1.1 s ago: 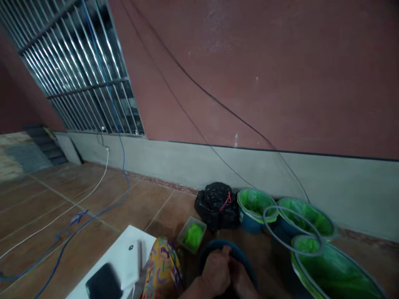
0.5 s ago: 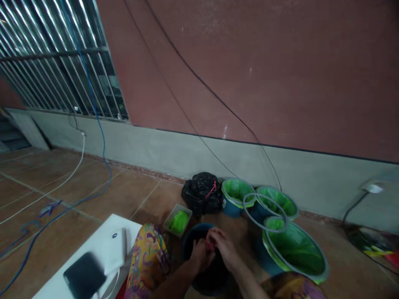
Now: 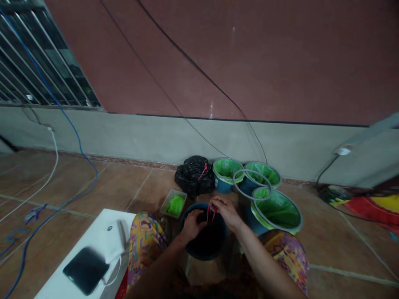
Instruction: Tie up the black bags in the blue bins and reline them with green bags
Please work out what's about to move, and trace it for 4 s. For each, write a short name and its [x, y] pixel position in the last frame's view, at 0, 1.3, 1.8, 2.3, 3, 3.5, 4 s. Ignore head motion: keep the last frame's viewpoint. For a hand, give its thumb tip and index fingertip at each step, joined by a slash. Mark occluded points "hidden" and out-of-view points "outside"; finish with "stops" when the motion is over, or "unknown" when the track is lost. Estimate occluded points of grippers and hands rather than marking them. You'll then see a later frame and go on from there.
black trash bag with red drawstring: [206, 234] [205, 225] [207, 221] [206, 227] [206, 221] [206, 222] [205, 227]
left hand: [205, 225]/[204, 214] [207, 198]/[204, 206] [209, 199]/[207, 207] [212, 214]/[210, 219] [212, 203]/[210, 215] [211, 202]/[209, 213] [209, 215]/[212, 217]
right hand: [209, 200]/[210, 205] [223, 220]/[219, 211] unknown

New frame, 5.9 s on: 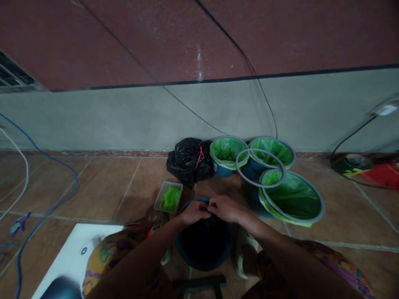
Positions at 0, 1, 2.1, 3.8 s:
left hand: [211, 218]/[210, 216] [210, 205]/[207, 208] [205, 211]/[209, 210] [207, 208]/[206, 209]
right hand: [210, 208]/[210, 212] [212, 207]/[206, 199] [211, 209]/[207, 213] [220, 212]/[218, 212]

